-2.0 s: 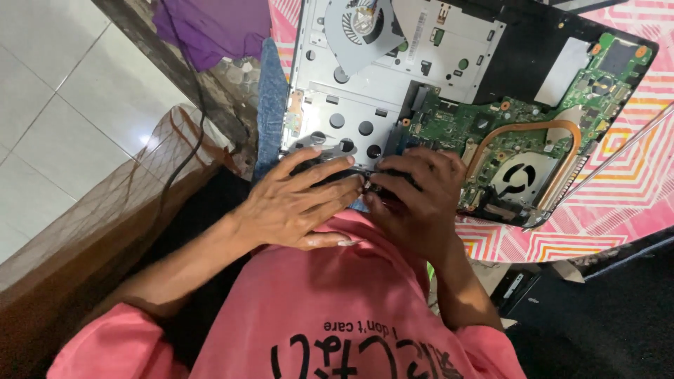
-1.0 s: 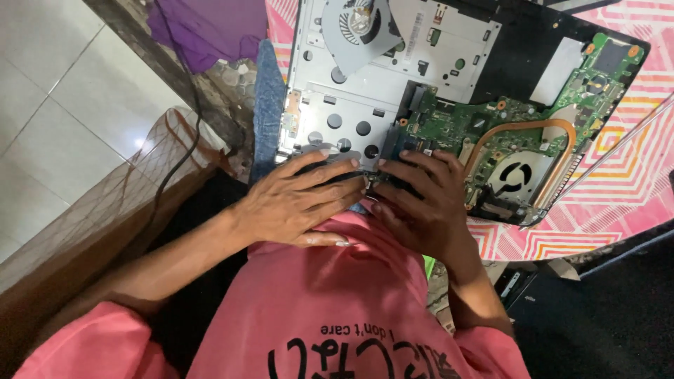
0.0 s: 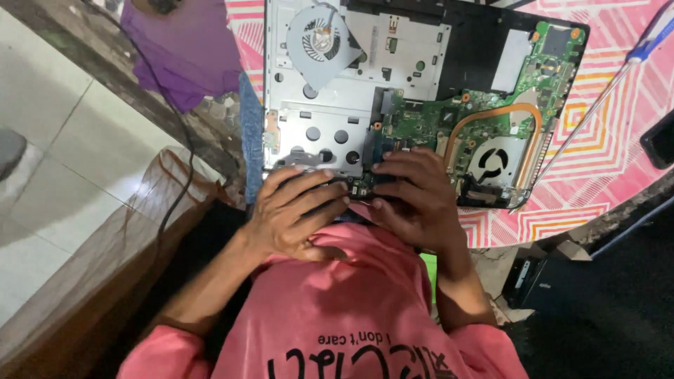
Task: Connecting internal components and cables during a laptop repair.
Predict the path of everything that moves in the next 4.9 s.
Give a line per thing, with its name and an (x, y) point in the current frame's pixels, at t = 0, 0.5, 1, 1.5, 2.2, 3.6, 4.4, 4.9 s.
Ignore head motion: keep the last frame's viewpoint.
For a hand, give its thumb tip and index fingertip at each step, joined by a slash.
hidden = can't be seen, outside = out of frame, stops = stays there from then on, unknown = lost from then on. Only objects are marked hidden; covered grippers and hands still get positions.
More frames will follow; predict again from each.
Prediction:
opened laptop with exposed motherboard: (416, 103) (430, 103) (419, 100) (412, 105) (397, 98) (392, 93) (394, 92) (404, 92)
silver laptop cooling fan: (321, 44) (324, 39) (465, 117) (587, 138) (622, 7) stops
thin red and black wire: (358, 203) (373, 207) (373, 207) (373, 207) (373, 207) (373, 207) (373, 207) (396, 212)
left hand: (343, 258)/(346, 207) (306, 209)/(306, 146) (248, 191)/(259, 133) (268, 182)/(276, 124) (289, 173)/(294, 128) (365, 201)/(359, 158) (370, 192)/(370, 168) (375, 201)/(382, 169)
right hand: (374, 197)/(372, 194) (309, 85)/(331, 9) (453, 153)/(496, 73) (597, 165)/(654, 117) (541, 171)/(557, 152) (552, 181)/(563, 161) (545, 181)/(549, 164) (448, 211)/(455, 206)

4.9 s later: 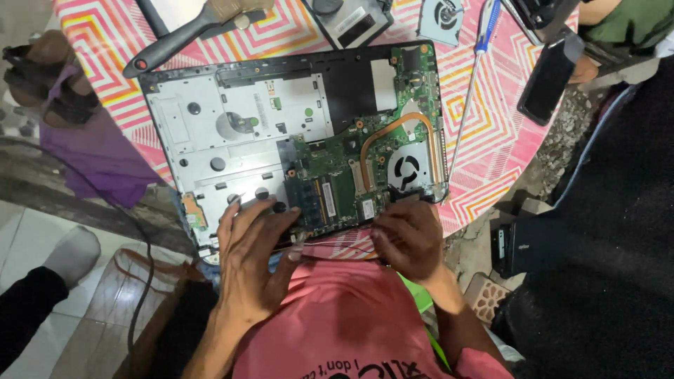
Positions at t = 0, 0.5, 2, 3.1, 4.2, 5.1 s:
opened laptop with exposed motherboard: (300, 139) (298, 136) (293, 136) (285, 132) (299, 141) (299, 141)
left hand: (298, 244)/(298, 213) (295, 250)/(295, 224) (302, 242)/(293, 218) (305, 212)/(298, 210) (313, 241)/(300, 219) (316, 245)/(299, 220)
right hand: (374, 227)/(379, 219) (368, 225)/(377, 224) (361, 217)/(355, 215) (357, 207)/(353, 212) (351, 220)/(362, 216) (349, 221)/(361, 220)

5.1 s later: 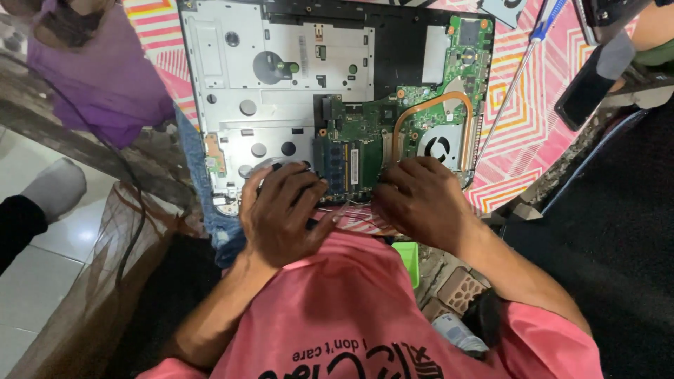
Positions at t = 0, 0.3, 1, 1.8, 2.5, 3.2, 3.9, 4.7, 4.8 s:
right hand: (374, 195)/(386, 196) (375, 207)/(383, 204) (373, 201)/(380, 194) (375, 197)/(379, 193) (378, 200)/(380, 193) (366, 191)/(384, 196) (372, 189)/(382, 192) (379, 210)/(381, 208) (381, 206)/(380, 204)

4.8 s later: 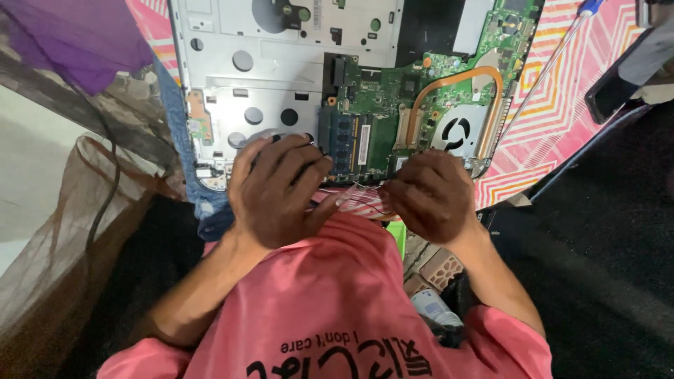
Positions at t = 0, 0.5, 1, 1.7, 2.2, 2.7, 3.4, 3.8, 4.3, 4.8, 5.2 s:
thin red and black wire: (358, 197) (369, 191) stops
left hand: (348, 196)/(332, 163) (375, 225)/(378, 190) (377, 231)/(378, 194) (378, 237)/(378, 196) (374, 238)/(377, 194) (373, 237)/(376, 193) (375, 233)/(375, 192) (375, 233)/(374, 192) (376, 230)/(372, 193) (378, 226)/(372, 195) (379, 225)/(370, 197)
right hand: (389, 192)/(388, 189) (389, 184)/(388, 180) (387, 191)/(387, 185) (383, 188)/(387, 186) (380, 187)/(386, 188) (382, 186)/(386, 188) (380, 182)/(383, 181) (384, 183)/(391, 183) (384, 183)/(390, 183) (376, 180)/(383, 181) (384, 175)/(391, 185)

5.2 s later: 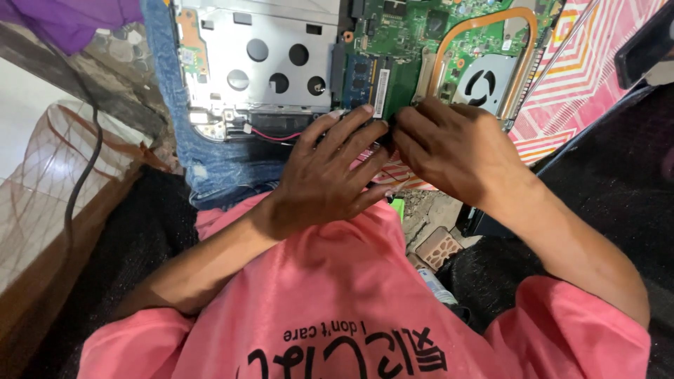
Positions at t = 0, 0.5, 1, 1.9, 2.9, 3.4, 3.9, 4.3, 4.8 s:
opened laptop with exposed motherboard: (369, 8) (369, 8) outside (369, 13) (363, 30) stops
thin red and black wire: (388, 143) (395, 146) (392, 147) (370, 157) (370, 163) (364, 159) stops
left hand: (396, 182)/(387, 151) (389, 170)/(384, 151) (394, 146)/(386, 148) (372, 62)/(364, 14) (371, 55)/(354, 53) (371, 54)/(340, 62) (367, 50)/(332, 67) stops
right hand: (403, 128)/(410, 139) (416, 139)/(419, 133) (408, 147)/(411, 142) (412, 162)/(410, 160) (418, 161)/(416, 160) (408, 150)/(412, 157) (404, 150)/(411, 151) (407, 149)/(410, 142) (407, 142)/(410, 139)

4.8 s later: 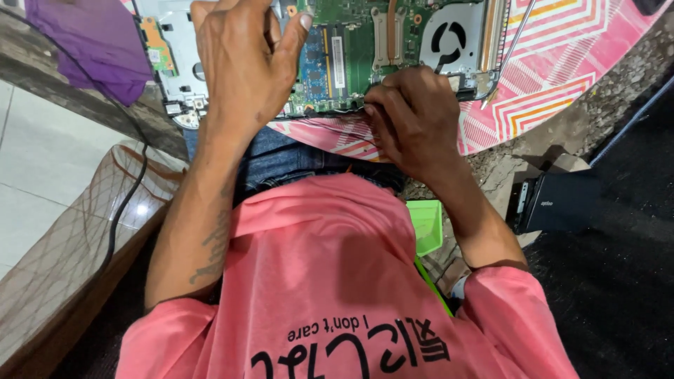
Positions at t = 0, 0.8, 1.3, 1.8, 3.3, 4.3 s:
opened laptop with exposed motherboard: (316, 8) outside outside outside outside outside
thin red and black wire: (339, 127) (355, 123) (355, 123) (355, 123) (390, 117) (390, 120)
left hand: (305, 12)/(278, 34) (319, 105)/(320, 89) (332, 102)/(315, 80) (329, 96)/(314, 89) (396, 129)/(388, 105) (397, 130)/(393, 104)
right hand: (370, 100)/(373, 97) (408, 102)/(406, 103) (390, 116)/(394, 115) (395, 102)/(401, 102) (425, 86)/(414, 87) (420, 102)/(413, 96)

